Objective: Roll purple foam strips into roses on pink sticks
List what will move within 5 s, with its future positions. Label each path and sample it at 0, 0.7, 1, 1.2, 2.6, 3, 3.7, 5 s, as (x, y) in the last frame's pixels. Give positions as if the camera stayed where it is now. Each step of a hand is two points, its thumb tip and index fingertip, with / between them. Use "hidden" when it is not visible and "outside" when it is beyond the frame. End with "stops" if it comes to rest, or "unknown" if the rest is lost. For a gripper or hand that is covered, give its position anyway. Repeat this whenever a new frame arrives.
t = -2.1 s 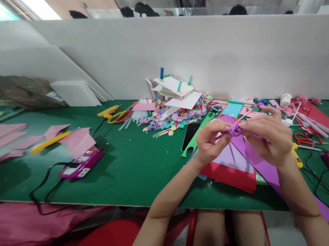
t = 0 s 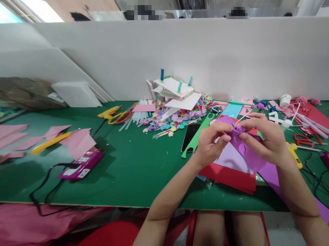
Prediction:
purple foam strip rolled into a rose: (244, 140) (238, 130) (236, 128) (235, 128) (232, 136) (236, 135) (240, 138) (237, 140)
left hand: (232, 141)/(233, 134) (231, 132)/(226, 131) (231, 130)/(225, 125) (228, 129)/(225, 126) (227, 137)/(226, 139) (227, 131)/(221, 132) (233, 136)/(227, 131) (228, 136)/(228, 131)
right hand: (239, 135)/(234, 132) (238, 136)/(236, 123) (244, 131)/(240, 130) (243, 130)/(238, 130) (239, 141)/(238, 138) (243, 132)/(239, 134) (245, 138)/(244, 132) (240, 141)/(239, 135)

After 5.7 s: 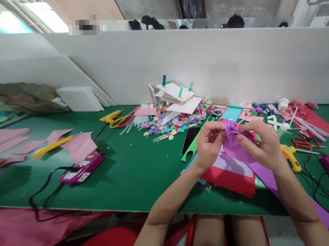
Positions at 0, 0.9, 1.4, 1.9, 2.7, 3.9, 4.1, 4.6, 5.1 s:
purple foam strip rolled into a rose: (234, 139) (229, 144) (227, 150) (228, 140) (229, 140) (239, 146) (239, 144) (240, 139) (237, 144)
left hand: (228, 133)/(225, 130) (225, 148)/(221, 144) (220, 145)/(215, 146) (219, 141)/(217, 140) (220, 140)/(218, 137) (231, 140)/(227, 139) (231, 139)/(232, 138) (237, 145)/(235, 135) (230, 146)/(229, 144)
right hand: (236, 136)/(234, 136) (230, 156)/(231, 155) (226, 172)/(233, 158) (239, 147)/(236, 146) (238, 147)/(235, 147) (241, 144)/(234, 137) (240, 142)/(236, 133) (240, 140)/(239, 130) (237, 147)/(238, 136)

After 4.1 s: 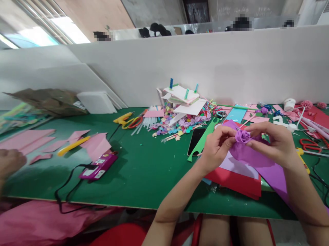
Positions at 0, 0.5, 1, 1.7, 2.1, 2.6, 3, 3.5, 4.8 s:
purple foam strip rolled into a rose: (245, 145) (246, 139) (243, 145) (235, 149) (233, 147) (238, 141) (242, 143) (242, 142) (241, 135)
left hand: (237, 139)/(238, 138) (243, 145)/(240, 135) (236, 146)/(235, 144) (231, 148)/(227, 149) (228, 145)/(223, 148) (228, 139)/(229, 134) (230, 138)/(234, 137) (234, 139)/(236, 135) (237, 141)/(237, 140)
right hand: (245, 142)/(241, 133) (245, 140)/(245, 131) (243, 148)/(244, 137) (239, 159)/(240, 149) (246, 158)/(246, 152) (247, 142)/(247, 143) (247, 140)/(247, 140) (245, 141)/(247, 141) (243, 136)/(239, 131)

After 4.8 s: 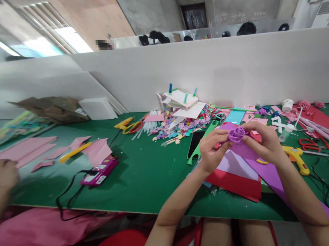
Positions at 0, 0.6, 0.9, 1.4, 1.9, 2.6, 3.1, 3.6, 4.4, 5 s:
purple foam strip rolled into a rose: (238, 137) (236, 135) (236, 136) (238, 143) (232, 143) (228, 152) (233, 139) (240, 140) (238, 134) (242, 140)
pink stick: hidden hidden hidden hidden hidden hidden (190, 151) (184, 150) (191, 159) (187, 140)
left hand: (234, 143)/(234, 142) (233, 142)/(233, 131) (232, 141)/(234, 134) (234, 139)/(233, 131) (224, 138)/(226, 131) (225, 144)/(229, 139) (224, 133)/(223, 111) (212, 119)/(219, 115) (227, 131)/(229, 130) (223, 134)/(221, 119)
right hand: (240, 138)/(235, 133) (240, 138)/(234, 132) (238, 137)/(231, 133) (237, 144)/(230, 124) (237, 145)/(237, 112) (222, 158)/(229, 151) (234, 135)/(238, 142) (246, 137)/(252, 143) (231, 130)/(234, 127) (241, 126)/(243, 129)

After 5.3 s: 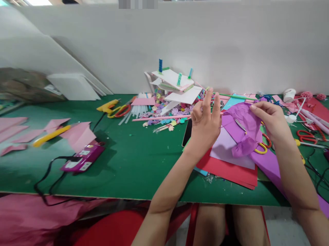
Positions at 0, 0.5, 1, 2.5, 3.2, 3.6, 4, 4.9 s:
pink stick: (172, 118) (173, 135) (179, 147) hidden hidden hidden hidden hidden
left hand: (217, 114)/(219, 95) (225, 115)/(219, 100) (221, 110)/(224, 107) (228, 122)/(238, 125) (231, 112)/(227, 125) (229, 112)/(227, 114) (229, 112)/(226, 115) unknown
right hand: (248, 108)/(250, 112) (253, 107)/(255, 111) (246, 115)/(248, 119) (240, 114)/(241, 107) (240, 117)/(241, 107) (238, 120)/(238, 120) (239, 119)/(240, 122) (241, 119)/(241, 122)

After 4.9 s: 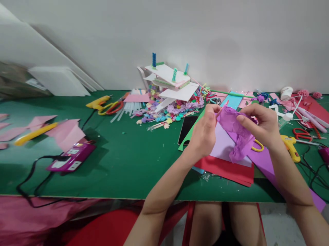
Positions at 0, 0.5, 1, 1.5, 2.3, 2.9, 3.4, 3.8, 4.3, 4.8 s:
purple foam strip rolled into a rose: (239, 131) (239, 131) (238, 131) (238, 132) (239, 131) (241, 131) (240, 131) (241, 137) stops
right hand: (238, 116)/(238, 120) (238, 111)/(239, 116) (233, 115)/(234, 118) (236, 113)/(237, 116) (240, 110)/(241, 115) (242, 114)/(242, 118) (241, 116)/(243, 122) (241, 121)/(242, 124) (242, 125)/(239, 119) (242, 120)/(240, 120)

